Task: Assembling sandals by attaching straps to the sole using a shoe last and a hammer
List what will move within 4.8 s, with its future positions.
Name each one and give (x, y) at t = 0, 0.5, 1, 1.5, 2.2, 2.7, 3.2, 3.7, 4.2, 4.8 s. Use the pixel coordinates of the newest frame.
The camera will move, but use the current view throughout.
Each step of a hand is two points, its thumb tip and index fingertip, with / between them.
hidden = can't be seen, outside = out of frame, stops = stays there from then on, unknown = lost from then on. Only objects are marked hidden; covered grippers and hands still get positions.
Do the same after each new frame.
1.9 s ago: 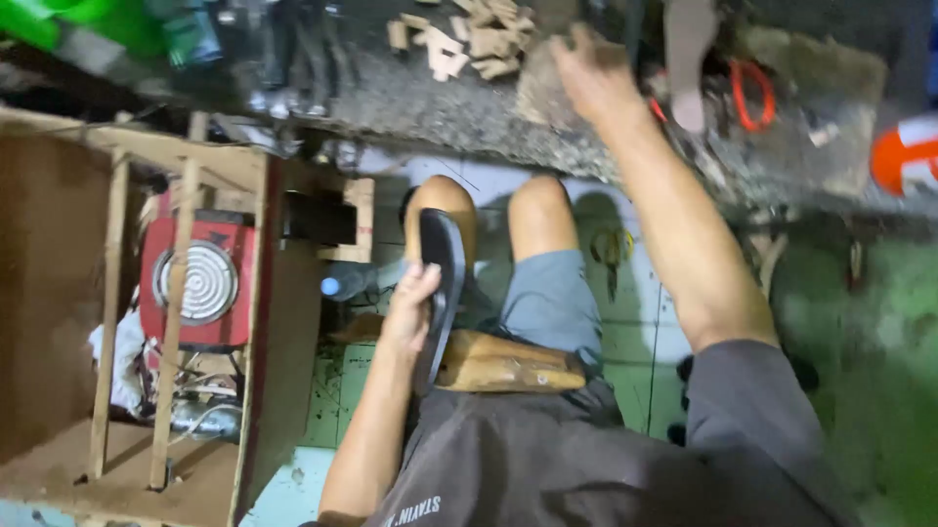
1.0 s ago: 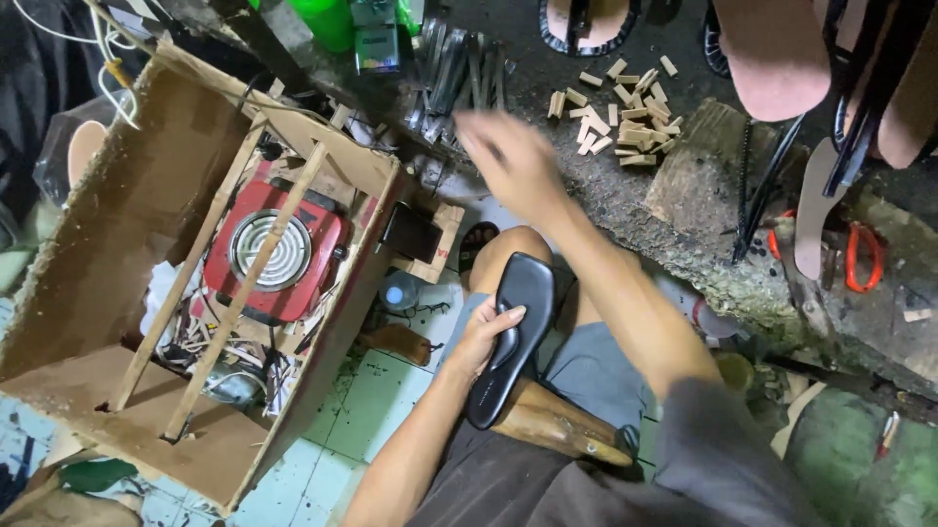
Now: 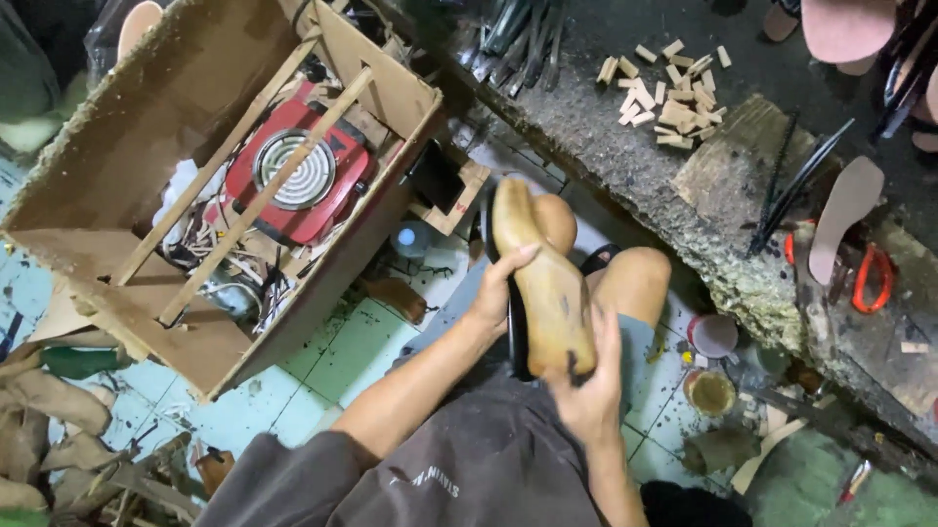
black sandal sole with tan underside: (507, 293) (585, 304) (587, 307) (607, 335) (551, 369) (562, 343) (591, 291) (567, 248) (564, 243) (593, 241)
wooden shoe last: (545, 290) (603, 287) (608, 289) (627, 315) (596, 321) (597, 348) (627, 304) (589, 311) (591, 308) (576, 333)
left hand: (531, 248)/(549, 241) (512, 275)/(509, 261) (519, 264)/(511, 255) (608, 366)/(653, 277) (604, 366)/(615, 297) (600, 385)/(649, 320) (580, 319)/(566, 248) (610, 308)/(617, 261) (618, 301)/(624, 255) (601, 316)/(621, 290)
right hand: (547, 369)/(607, 305) (652, 333)/(688, 313) (655, 328)/(678, 317) (621, 353)/(638, 346) (630, 366)/(650, 354) (693, 390)/(636, 343) (645, 420)/(634, 397) (567, 385)/(643, 376) (571, 386)/(637, 382) (622, 452)/(609, 372)

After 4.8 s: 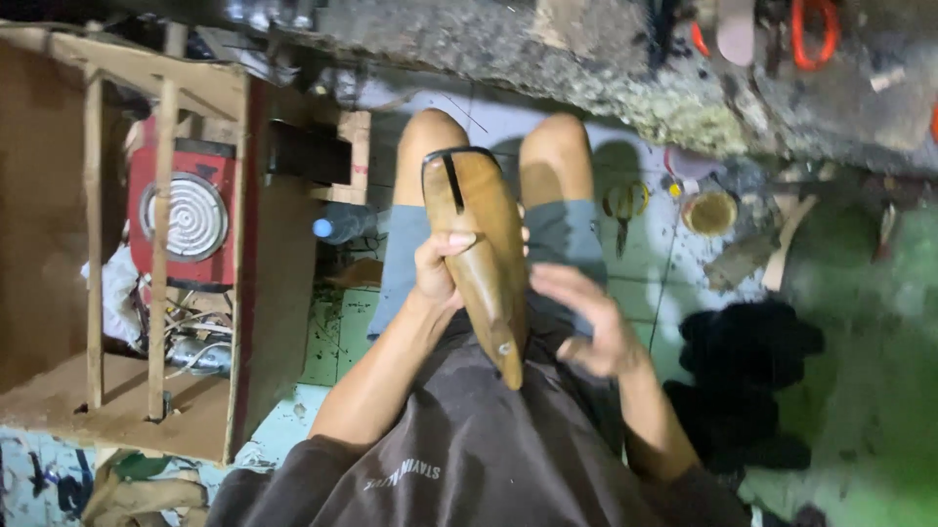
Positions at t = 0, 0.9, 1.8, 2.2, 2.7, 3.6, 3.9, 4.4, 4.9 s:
wooden shoe last: (481, 261) (549, 293) stops
plain thin black strap: hidden hidden (540, 67) (498, 113) (484, 207) (566, 253) (568, 250) (592, 243) (553, 247)
studded black strap: hidden outside (550, 55) (536, 55) hidden hidden hidden hidden hidden
bunch of black straps: (660, 32) outside (575, 33) (539, 71) (584, 77) (674, 89) hidden hidden hidden
left hand: (481, 238)/(499, 194) (574, 247)/(538, 206) (565, 98)/(557, 97) (528, 123)/(519, 137) (465, 197)/(465, 204) (542, 235)/(534, 247) (533, 227)/(531, 240) (555, 245)/(547, 241) (556, 254)/(565, 231)
right hand: (561, 363)/(531, 282) outside (567, 126)/(566, 120) (549, 121)/(561, 111) unknown

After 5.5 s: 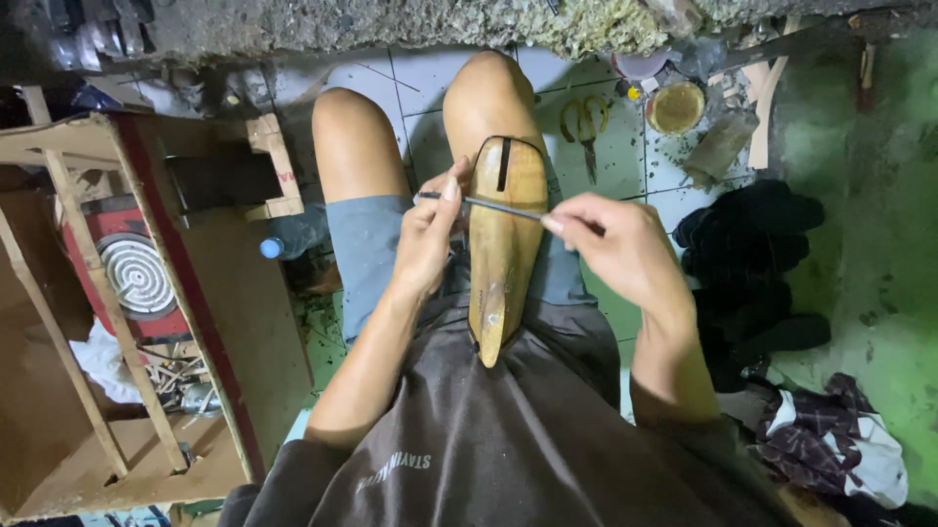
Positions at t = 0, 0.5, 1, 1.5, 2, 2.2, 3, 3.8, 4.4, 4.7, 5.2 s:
black sandal sole with tan underside: hidden (480, 160) (465, 232) (468, 232) (458, 210) (445, 201) (446, 222) (431, 233) (438, 245) (438, 216) (468, 191)
wooden shoe last: (504, 249) (503, 258) (504, 264) (503, 271) (492, 284) (482, 285) (429, 298) (432, 315) (435, 340) (430, 328) (477, 306)
plain thin black strap: (495, 206) (508, 211) (503, 221) (505, 226) (494, 246) (483, 246) (441, 247) (439, 276) (465, 292) (471, 277) (494, 260)
left hand: (458, 183)/(478, 203) (461, 192)/(468, 212) (445, 199)/(456, 204) (449, 197)/(462, 208) (447, 212)/(459, 201) (440, 220)/(451, 216) (430, 251)/(413, 200) (422, 288)/(403, 212) (450, 308)/(432, 238) (468, 270)/(445, 219) (469, 255)/(464, 214)
right hand: (556, 221)/(551, 224) (547, 211)/(551, 210) (552, 211)/(555, 207) (553, 220)/(554, 213) (536, 234)/(537, 222) (522, 235)/(529, 231) (477, 240)/(471, 209) (469, 239)/(459, 245) (482, 254)/(483, 252) (492, 269)/(494, 244) (505, 258)/(509, 232)

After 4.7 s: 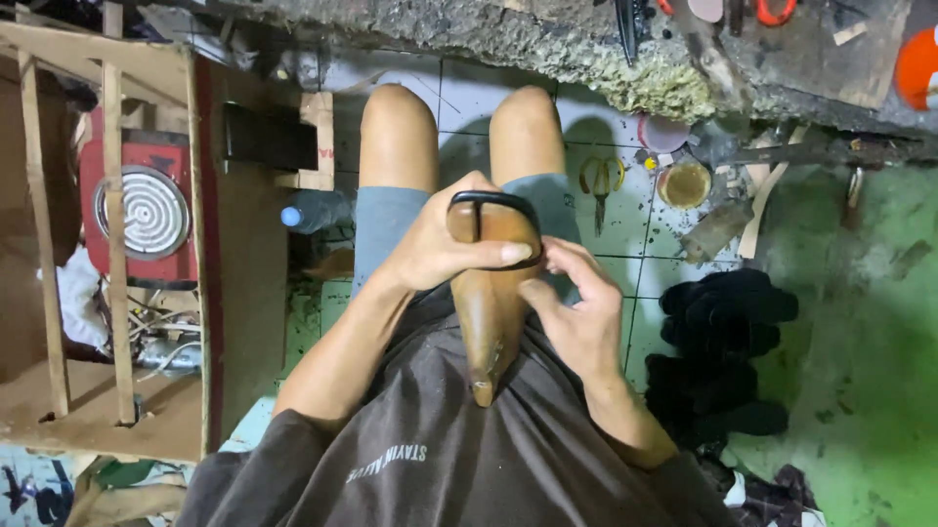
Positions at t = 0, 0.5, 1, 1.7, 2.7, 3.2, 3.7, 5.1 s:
black sandal sole with tan underside: (506, 202) (529, 190) (521, 189) hidden hidden hidden hidden (512, 271)
wooden shoe last: (490, 293) (528, 288) (530, 289) (543, 266) (551, 266) (551, 266) (551, 266) (544, 282)
plain thin black strap: (525, 262) (540, 257) (532, 252) (557, 219) (559, 211) (559, 211) hidden (560, 241)
studded black strap: hidden hidden hidden hidden (464, 154) (578, 214) (570, 239) (552, 249)
bunch of black straps: (629, 29) (629, 29) (629, 29) outside outside outside outside hidden
left hand: (523, 255)/(509, 208) (523, 244)/(524, 208) (518, 255)/(503, 206) (532, 211)/(511, 197) (475, 159)/(482, 155) (521, 221)/(514, 206) (560, 263)/(573, 228) (515, 219)/(515, 218)
right hand: (531, 267)/(538, 245) (545, 261)/(551, 239) (537, 244)/(542, 244) (610, 11)/outside (560, 111)/(561, 69) (640, 219)/(646, 205) (557, 240)/(563, 201) (585, 260)/(594, 262)

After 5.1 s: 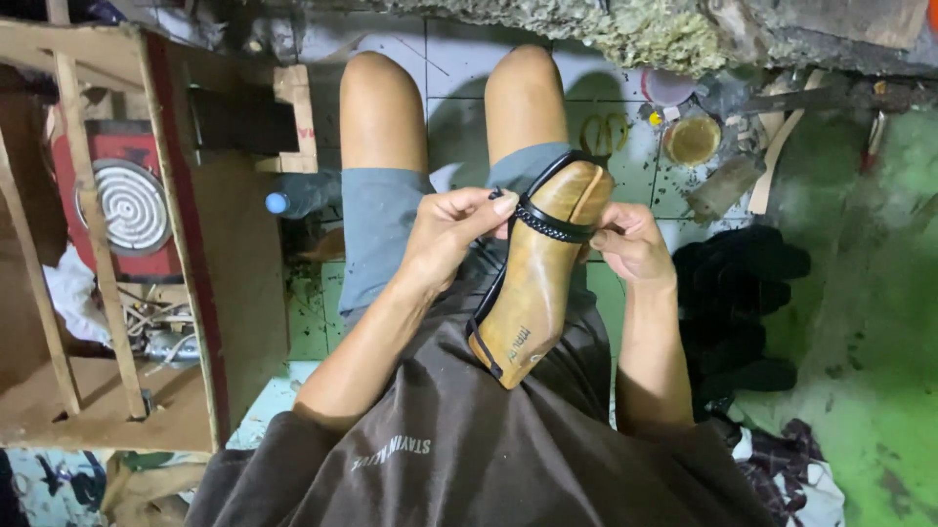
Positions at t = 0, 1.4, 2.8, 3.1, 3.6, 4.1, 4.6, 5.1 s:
black sandal sole with tan underside: (507, 256) (501, 174) (483, 176) (479, 177) (476, 181) (479, 178) (493, 145) (488, 128)
wooden shoe last: (539, 271) (503, 275) (473, 148) (465, 152) (469, 150) (471, 146) (465, 130) (355, 156)
plain thin black strap: (557, 222) (516, 246) (522, 134) (524, 133) (526, 135) (527, 135) (516, 116) (512, 92)
studded black strap: (548, 231) (509, 256) (500, 145) (504, 149) (500, 155) (504, 155) (488, 123) (480, 104)
wooden-handled hammer: (737, 22) (737, 22) (737, 22) (737, 22) (737, 22) (737, 22) (737, 22) outside
left hand: (506, 203)/(507, 201) (491, 228)/(490, 211) (489, 186)/(504, 135) (491, 185)/(499, 137) (487, 187)/(490, 152) (497, 183)/(496, 154) (496, 156)/(472, 118) (504, 165)/(463, 91)
right hand: (584, 240)/(594, 241) (551, 255)/(561, 254) (504, 173)/(494, 182) (502, 190)/(497, 199) (491, 201)/(490, 208) (505, 199)/(501, 211) (523, 160)/(534, 170) outside

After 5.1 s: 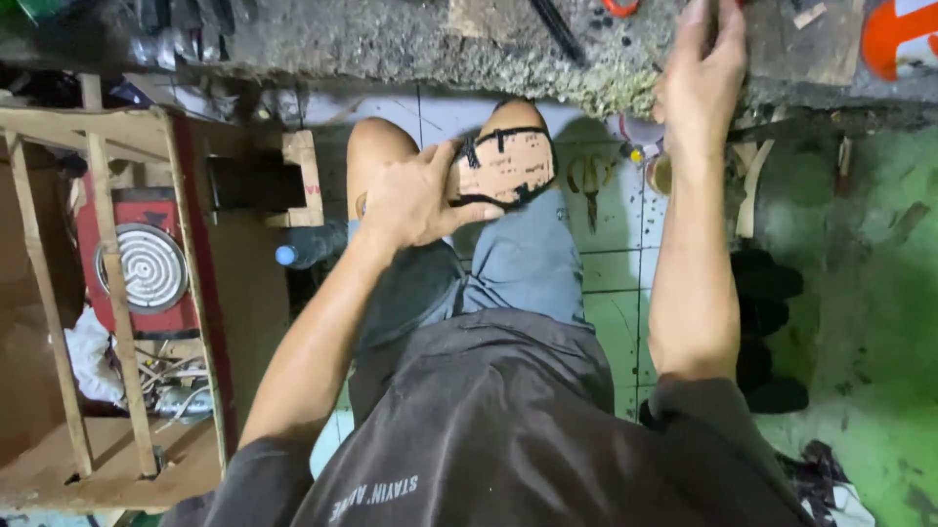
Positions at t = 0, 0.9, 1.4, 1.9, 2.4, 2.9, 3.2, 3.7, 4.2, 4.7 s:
black sandal sole with tan underside: (481, 173) (488, 175) (472, 224) (461, 229) (457, 230) (460, 228) (460, 225) (460, 220) (462, 247) (374, 295)
wooden shoe last: (363, 205) (378, 203) hidden hidden hidden hidden hidden hidden hidden (391, 274)
plain thin black strap: (500, 141) (514, 145) (491, 185) (485, 185) (479, 185) (482, 185) (464, 188) (432, 193) (389, 219) (340, 248)
studded black strap: (472, 152) (483, 179) (489, 194) (439, 231) (436, 229) (438, 229) (438, 224) (436, 219) (394, 237) (347, 256)
wooden-handled hammer: (709, 29) (516, 190) (627, 247) (529, 216) (512, 245) (509, 271) (531, 242) (517, 186) (584, 69) (622, 40)
left hand: (496, 204)/(456, 142) (493, 226)/(455, 165) (459, 150)/(454, 132) (453, 150)/(441, 133) (444, 152)/(448, 133) (445, 154)/(460, 140) (440, 143)/(455, 158) (452, 139)/(459, 128) (496, 178)/(422, 151) (312, 252)/(319, 215)
right hand: (704, 9)/outside (503, 209)/(533, 212) (594, 272)/(579, 286) (520, 249)/(524, 254) (499, 259)/(508, 250) (507, 274)/(522, 272) (477, 241)/(495, 237) (519, 210)/(525, 231) (578, 97)/(614, 124) (445, 321)/(443, 292)

